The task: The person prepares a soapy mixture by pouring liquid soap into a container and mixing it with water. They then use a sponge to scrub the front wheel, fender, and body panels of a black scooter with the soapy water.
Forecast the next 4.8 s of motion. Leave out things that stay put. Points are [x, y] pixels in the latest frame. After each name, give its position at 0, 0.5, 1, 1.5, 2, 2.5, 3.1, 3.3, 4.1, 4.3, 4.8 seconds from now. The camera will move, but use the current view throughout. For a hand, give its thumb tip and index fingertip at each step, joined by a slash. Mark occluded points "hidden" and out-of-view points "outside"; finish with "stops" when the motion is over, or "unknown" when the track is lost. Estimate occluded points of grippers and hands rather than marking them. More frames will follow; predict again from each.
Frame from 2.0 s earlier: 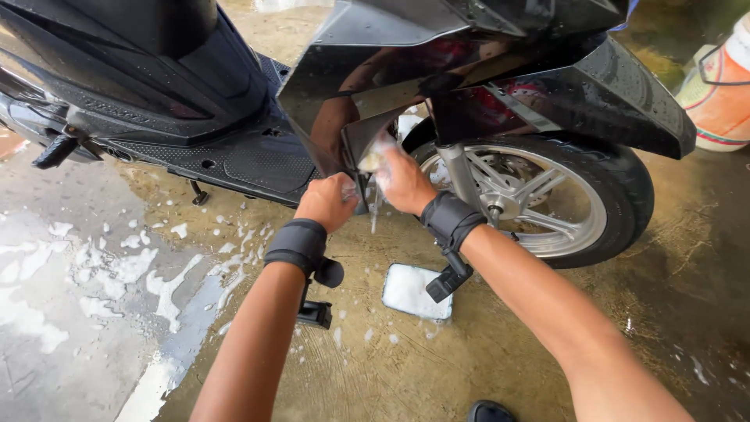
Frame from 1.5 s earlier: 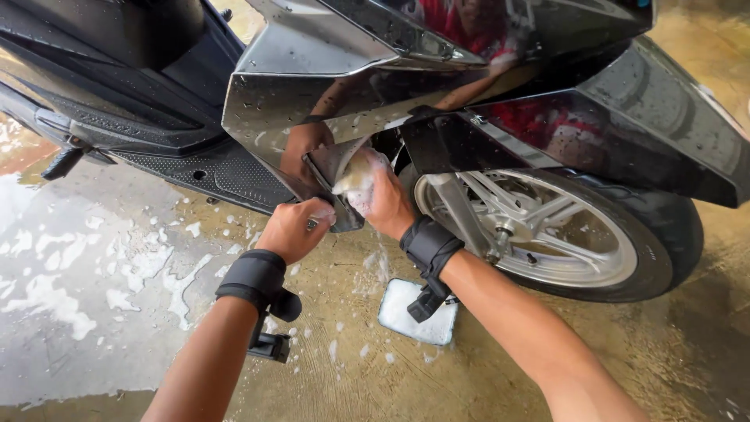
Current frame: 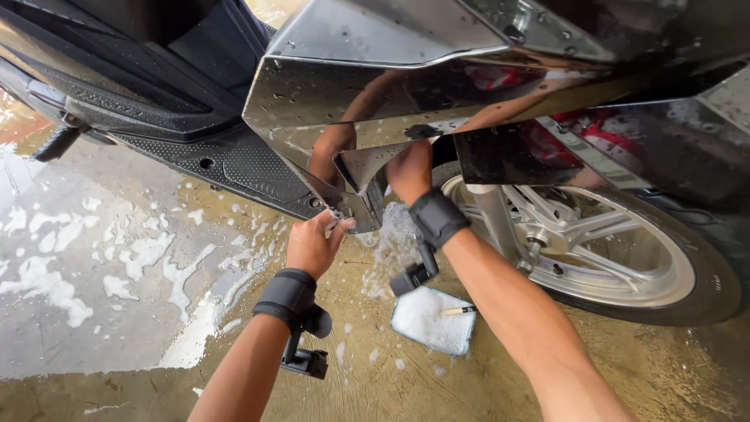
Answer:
yellow soapy sponge: hidden [388, 195] [390, 182] [379, 217] [404, 161] [403, 163] [368, 189] [343, 186] [248, 182] [287, 204] [374, 232]
left hand: [351, 222]/[341, 221] [353, 226]/[343, 225] [354, 225]/[336, 229] [356, 226]/[337, 226] [356, 223]/[334, 223] [358, 224]/[338, 223] [354, 224]/[336, 222] [354, 227]/[336, 223] [338, 228]/[338, 215] [325, 233]/[322, 218] [319, 236]/[320, 216]
right hand: [391, 149]/[391, 142] [389, 198]/[391, 183] [388, 183]/[385, 176] [379, 225]/[383, 197] [393, 165]/[418, 136] [398, 175]/[403, 146] [370, 221]/[374, 177] [367, 207]/[339, 182] [270, 199]/[240, 182] [307, 215]/[279, 207] [388, 235]/[376, 236]

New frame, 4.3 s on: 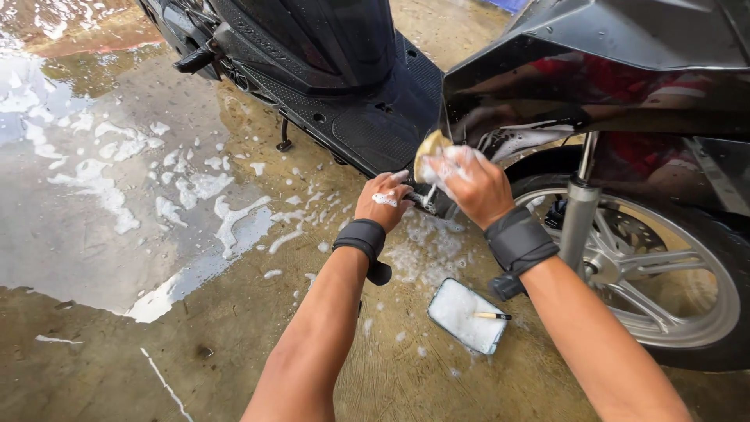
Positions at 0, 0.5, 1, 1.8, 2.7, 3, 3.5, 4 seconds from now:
yellow soapy sponge: [432, 157] [449, 217] [433, 224] [455, 193] [475, 179] [499, 156] hidden hidden
left hand: [409, 205]/[410, 191] [401, 207]/[408, 190] [396, 214]/[406, 189] [430, 221]/[425, 196] [434, 217]/[416, 212] stops
right hand: [442, 172]/[429, 157] [461, 223]/[451, 221] [441, 236]/[434, 233] [469, 205]/[464, 190] [476, 182]/[476, 170] [499, 151]/[498, 141] [491, 155]/[494, 142] [453, 180]/[453, 168]

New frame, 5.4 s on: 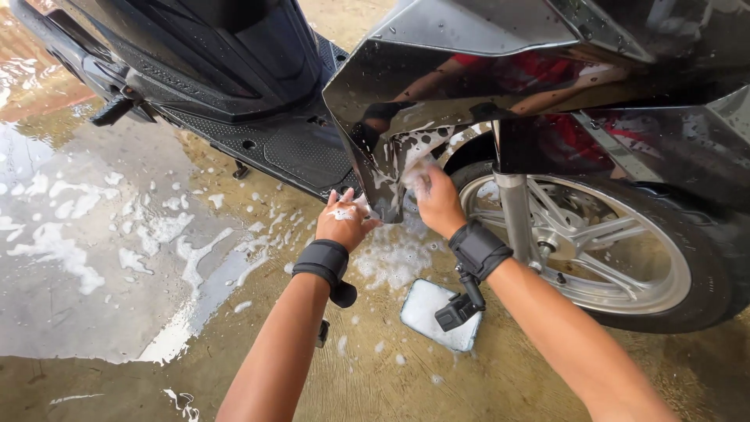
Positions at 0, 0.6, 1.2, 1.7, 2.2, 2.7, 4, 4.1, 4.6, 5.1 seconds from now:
yellow soapy sponge: [416, 176] [430, 157] [410, 189] hidden hidden hidden [403, 236] [402, 236] [383, 235] [371, 237]
left hand: [378, 225]/[364, 219] [378, 227]/[360, 218] [378, 231]/[359, 220] [376, 229]/[357, 220] [374, 228]/[357, 220] [370, 226]/[355, 217] [370, 221]/[363, 214] [364, 218]/[364, 211] [361, 222]/[366, 217] [356, 217]/[365, 213]
right hand: [415, 177]/[413, 172] [415, 162]/[416, 150] [409, 197]/[411, 184] [418, 159]/[415, 146] [397, 148]/[400, 142] [410, 200]/[413, 184] [400, 229]/[402, 224] [398, 230]/[400, 228] [379, 232]/[379, 225] [363, 239]/[361, 226]

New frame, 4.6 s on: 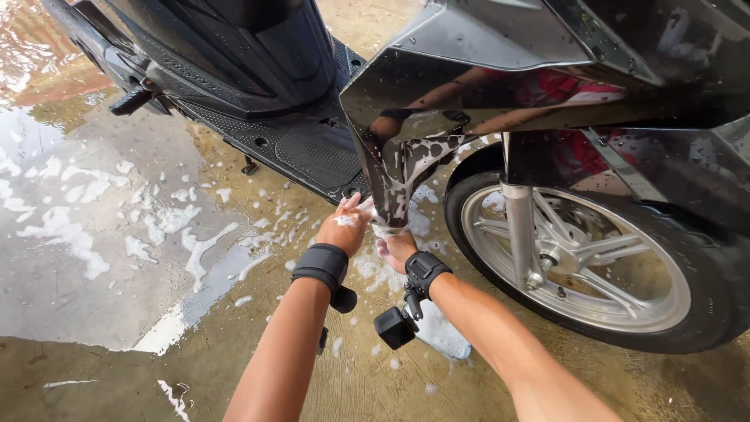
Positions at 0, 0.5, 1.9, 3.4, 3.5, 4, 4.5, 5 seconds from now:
yellow soapy sponge: [384, 238] [372, 239] [679, 251] [583, 245] [556, 257] [447, 329] [446, 321] [475, 273]
scooter front wheel: [568, 253] [568, 253] [564, 241] [566, 207] stops
left hand: [363, 223]/[369, 219] [358, 218]/[368, 215] [528, 217]/[506, 198] [482, 215]/[459, 177] [482, 217]/[455, 179] [478, 227]/[450, 177] [479, 238]/[448, 185] [470, 229]/[452, 188]
right hand: [380, 235]/[380, 227] [364, 241]/[363, 228] [683, 271]/[704, 243] [589, 256]/[597, 237] [562, 268]/[571, 249] [450, 343]/[448, 329] [449, 332]/[450, 329] [485, 283]/[474, 266]

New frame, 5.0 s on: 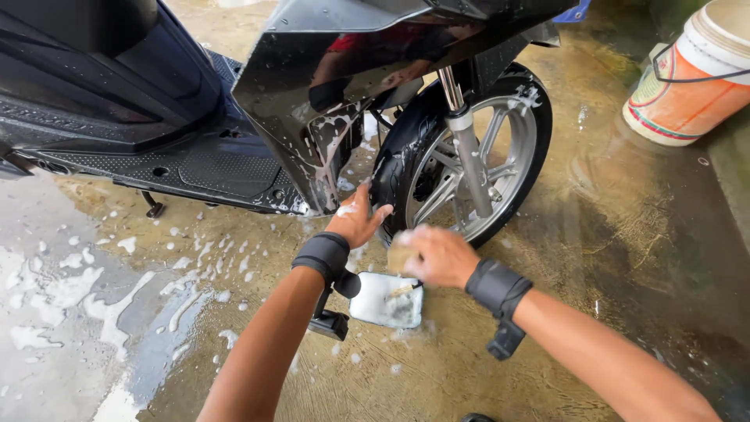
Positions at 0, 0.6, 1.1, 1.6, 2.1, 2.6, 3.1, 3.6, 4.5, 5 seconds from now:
yellow soapy sponge: [404, 251] [391, 100] [384, 107] [376, 114] [407, 96] [407, 94] [384, 113] [363, 129] [452, 106] [461, 119]
left hand: [390, 212]/[364, 178] [370, 186]/[357, 155] [372, 191]/[361, 162] [370, 174]/[354, 140] [394, 157]/[361, 115] [393, 153]/[362, 116] [384, 161]/[355, 119] [380, 174]/[357, 136] [390, 207]/[384, 161] [391, 210]/[385, 164]
right hand: [414, 257]/[402, 245] [387, 94]/[388, 88] [378, 113]/[382, 113] [384, 125]/[389, 106] [409, 104]/[409, 90] [399, 97]/[400, 91] [376, 106]/[385, 104] [361, 126]/[367, 122] [459, 127]/[454, 103] [470, 143]/[472, 107]

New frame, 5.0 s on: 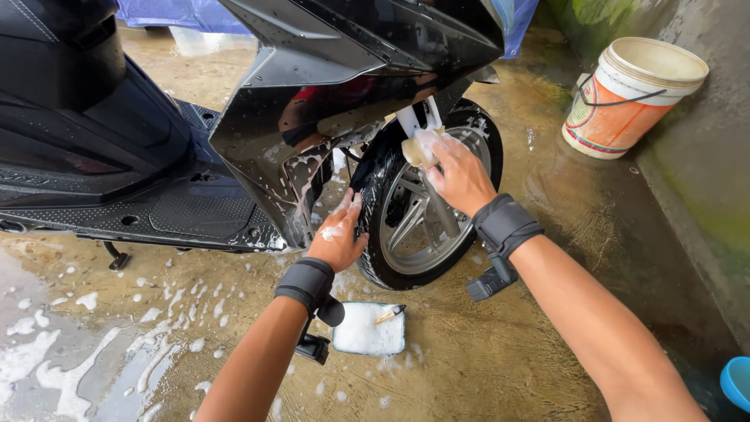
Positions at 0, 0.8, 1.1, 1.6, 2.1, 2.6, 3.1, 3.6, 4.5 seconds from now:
yellow soapy sponge: [422, 149] [430, 167] [446, 203] [407, 276] [379, 336] [395, 319] hidden hidden [431, 337]
small rectangular tub of suds: [369, 328] [369, 328] [369, 328] [369, 328] [370, 328] [378, 327] [405, 329] [411, 327] [415, 334]
left hand: [366, 237]/[356, 194] [365, 238]/[357, 194] [364, 237]/[356, 196] [346, 271]/[338, 252] [348, 319]/[344, 299] [354, 338]/[353, 301] [374, 352]/[393, 304] [382, 337]/[400, 306] [413, 306]/[396, 268]
right hand: [432, 169]/[430, 138] [441, 183]/[440, 156] [456, 213]/[455, 194] [416, 283]/[411, 263] [393, 341]/[374, 334] [397, 330]/[393, 326] [422, 338]/[414, 337] [424, 332]/[427, 336] [434, 348]/[428, 332]

